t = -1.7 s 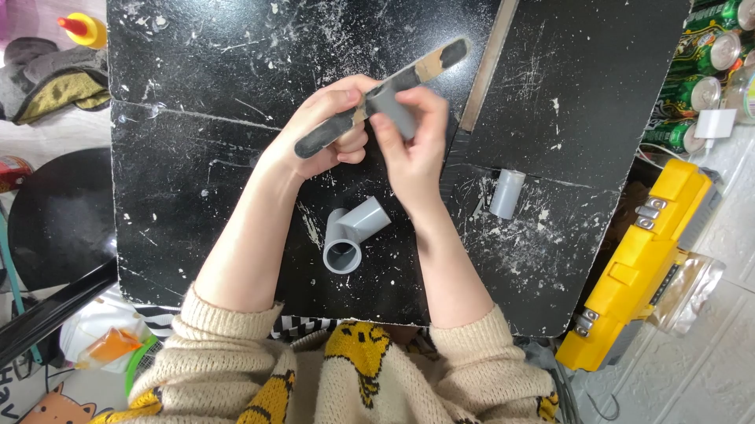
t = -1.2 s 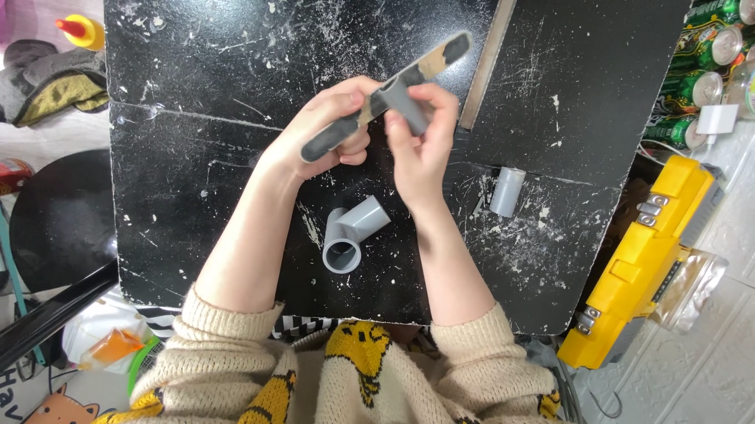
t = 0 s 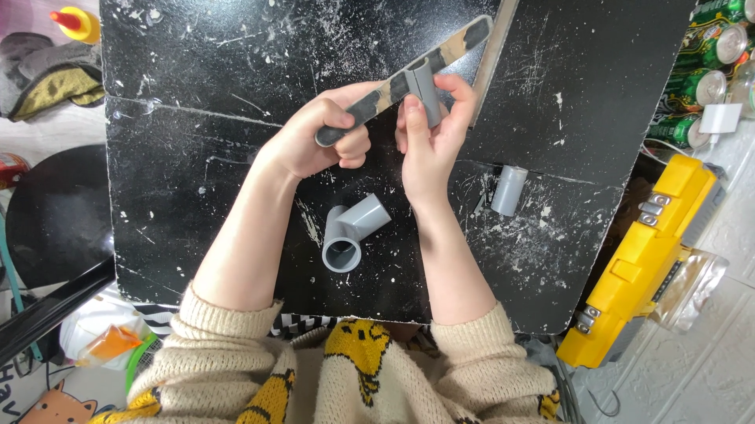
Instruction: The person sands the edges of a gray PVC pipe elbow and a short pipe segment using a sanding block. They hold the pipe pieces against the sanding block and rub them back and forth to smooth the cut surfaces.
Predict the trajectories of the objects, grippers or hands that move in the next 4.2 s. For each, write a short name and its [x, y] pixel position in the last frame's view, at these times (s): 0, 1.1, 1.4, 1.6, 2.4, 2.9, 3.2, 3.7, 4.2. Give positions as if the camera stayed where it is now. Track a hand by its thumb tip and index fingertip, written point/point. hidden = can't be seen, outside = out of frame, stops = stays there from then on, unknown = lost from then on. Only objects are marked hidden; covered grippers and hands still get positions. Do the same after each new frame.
flat wooden sanding stick: [403, 81] [393, 61] [402, 64] [404, 64] [406, 63] [406, 63] [416, 66] [407, 61] [415, 59]
short gray PVC pipe segment: [423, 95] [359, 126] [355, 124] [354, 123] [363, 115] [362, 117] [353, 126] [348, 130] [358, 123]
left hand: [350, 122]/[404, 94] [301, 62]/[391, 63] [293, 59]/[401, 67] [291, 61]/[408, 64] [289, 59]/[405, 63] [287, 63]/[402, 67] [296, 65]/[401, 72] [292, 68]/[405, 62] [310, 68]/[407, 61]
right hand: [413, 99]/[432, 86] [349, 138]/[362, 114] [344, 141]/[363, 112] [348, 138]/[366, 114] [354, 132]/[376, 116] [351, 134]/[375, 118] [341, 142]/[367, 123] [339, 143]/[361, 126] [349, 135]/[373, 122]

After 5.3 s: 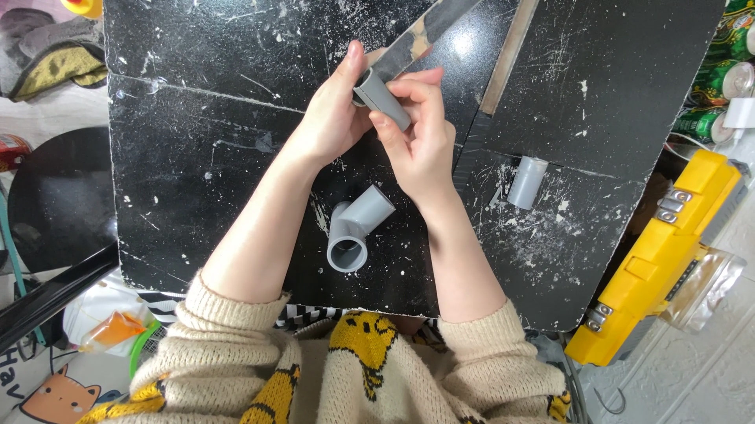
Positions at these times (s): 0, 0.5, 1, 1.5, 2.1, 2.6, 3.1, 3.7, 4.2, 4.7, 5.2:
flat wooden sanding stick: [425, 33] [401, 30] [435, 37] [437, 38] [479, 82] [272, 140] [406, 212] [398, 239] [390, 252] [395, 243] [401, 245]
short gray PVC pipe segment: [382, 100] [387, 107] [388, 101] [420, 85] [512, 104] [475, 170] [515, 190] [459, 226] [449, 233] [448, 234] [487, 309]
left hand: [359, 44]/[420, 54] [370, 53]/[408, 39] [363, 48]/[429, 57] [397, 86]/[431, 82] [401, 138]/[432, 124] [260, 204]/[235, 171] [366, 246]/[368, 226] [360, 262]/[368, 231] [363, 266]/[373, 241] [369, 255]/[375, 237] [373, 257]/[376, 238]
right hand: [377, 117]/[393, 92] [411, 103]/[389, 96] [380, 112]/[397, 90] [415, 97]/[434, 79] [515, 111]/[523, 96] [465, 175]/[489, 170] [515, 207]/[516, 186] [450, 233]/[463, 221] [442, 240]/[454, 230] [442, 241]/[457, 228] [474, 311]/[497, 304]

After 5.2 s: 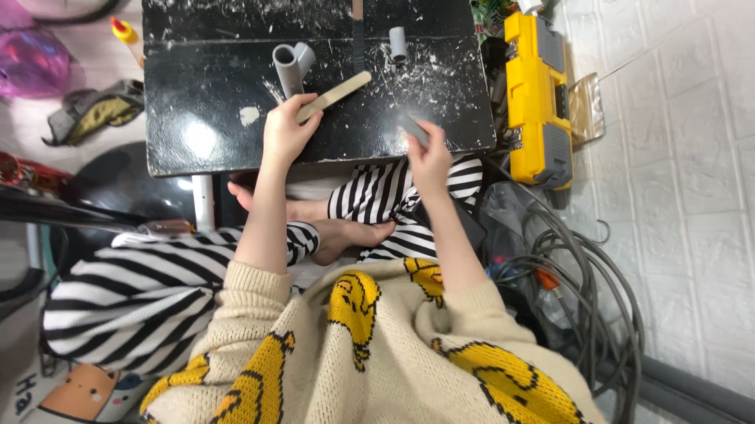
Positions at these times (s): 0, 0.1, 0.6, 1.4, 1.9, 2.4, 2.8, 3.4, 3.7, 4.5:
flat wooden sanding stick: [334, 95] [334, 95] [336, 94] [346, 93] [340, 91] [365, 87] [377, 105] [382, 96] [383, 99] [382, 108]
short gray PVC pipe segment: [414, 130] [429, 149] [472, 184] [625, 180] [633, 169] [603, 167] [607, 134] [452, 60] [458, 63] [430, 127]
black smartphone: [454, 221] [454, 221] [453, 214] [555, 209] [566, 191] [563, 192] [559, 181] stops
left hand: [320, 113]/[316, 96] [322, 113]/[317, 95] [322, 113]/[317, 97] [326, 121]/[332, 101] [328, 123]/[331, 107] [365, 173]/[355, 120] [343, 146]/[350, 128] [347, 144]/[355, 124] [350, 143]/[356, 131] [342, 145]/[353, 122]
right hand: [406, 135]/[417, 121] [422, 154]/[436, 144] [463, 187]/[477, 177] [624, 185]/[636, 191] [662, 173]/[632, 168] [608, 169]/[618, 177] [607, 136]/[615, 139] [455, 66]/[462, 64] [460, 70]/[463, 67] [428, 136]/[434, 125]

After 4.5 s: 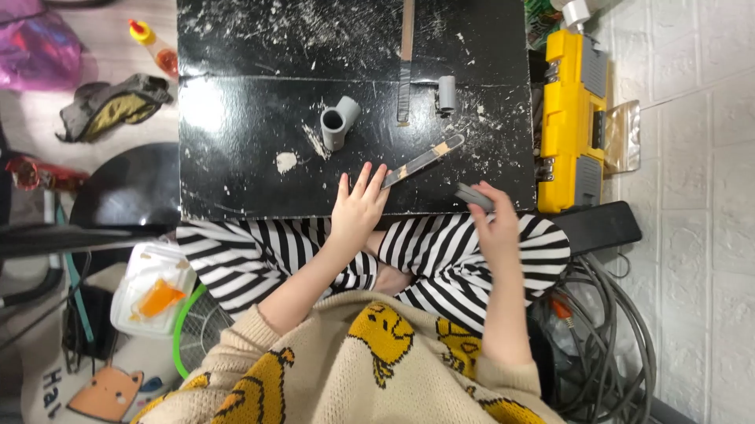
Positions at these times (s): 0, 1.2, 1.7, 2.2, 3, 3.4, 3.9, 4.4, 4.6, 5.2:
flat wooden sanding stick: [422, 161] [419, 157] [416, 166] [405, 154] [395, 171] [403, 159] [388, 179] [392, 173] [400, 160] [396, 165]
short gray PVC pipe segment: [474, 198] [442, 168] [448, 173] [449, 141] [419, 160] [408, 154] [347, 146] [371, 141] [423, 141] [411, 146]
left hand: [376, 193]/[391, 173] [377, 193]/[386, 180] [377, 193]/[389, 180] [390, 204]/[383, 183] [374, 187]/[379, 177] [387, 198]/[386, 187] [385, 199]/[386, 186] [382, 197]/[385, 185] [385, 198]/[385, 185] [381, 193]/[382, 181]
right hand: [470, 204]/[478, 193] [438, 173]/[448, 160] [444, 178]/[453, 166] [445, 144]/[452, 135] [414, 162]/[417, 153] [425, 159]/[421, 150] [379, 153]/[381, 142] [367, 147]/[380, 137] [432, 144]/[429, 139] [413, 153]/[414, 140]

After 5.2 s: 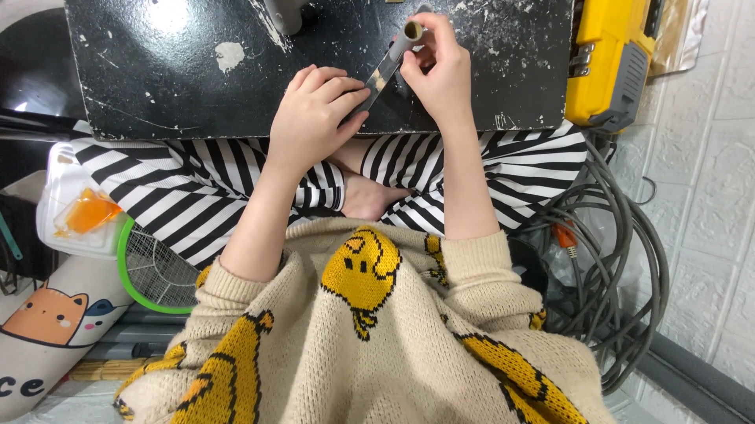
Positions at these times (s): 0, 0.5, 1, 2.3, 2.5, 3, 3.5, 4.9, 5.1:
short gray PVC pipe segment: [406, 40] [409, 49] [406, 44] [409, 54] [407, 58] [408, 54] [409, 52] [399, 61] [396, 60]
left hand: [365, 111]/[365, 94] [366, 116]/[368, 94] [365, 113]/[367, 91] [362, 104]/[367, 79] [362, 103]/[367, 78] [361, 104]/[366, 79] [362, 104]/[361, 76] [363, 105]/[365, 81] [362, 103]/[365, 81]
right hand: [408, 54]/[409, 31] [415, 61]/[405, 30] [397, 54]/[403, 13] [402, 62]/[415, 51] [394, 69]/[413, 56] [400, 66]/[414, 52] [399, 62]/[413, 47] [389, 71]/[395, 51] [390, 71]/[391, 47]

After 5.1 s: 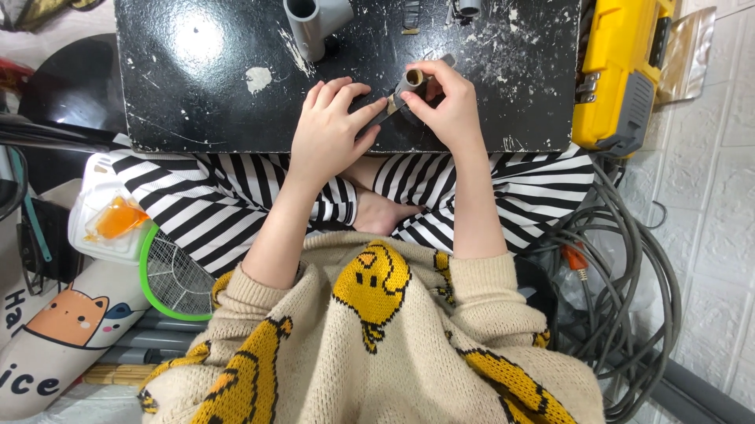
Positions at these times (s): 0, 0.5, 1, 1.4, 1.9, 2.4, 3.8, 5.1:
short gray PVC pipe segment: [410, 84] [417, 76] [412, 83] [416, 84] [414, 80] [448, 62] [448, 58] [456, 58]
left hand: [377, 123]/[381, 102] [377, 124]/[381, 102] [377, 123]/[381, 103] [377, 123]/[383, 100] [377, 123]/[382, 101] [373, 118]/[363, 109] [366, 111]/[362, 95] [371, 106]/[351, 94]
right hand: [405, 94]/[406, 72] [412, 86]/[413, 66] [407, 93]/[413, 76] [401, 94]/[418, 79] [403, 89]/[415, 76] [443, 66]/[451, 48] [443, 65]/[451, 44] [450, 64]/[457, 45]

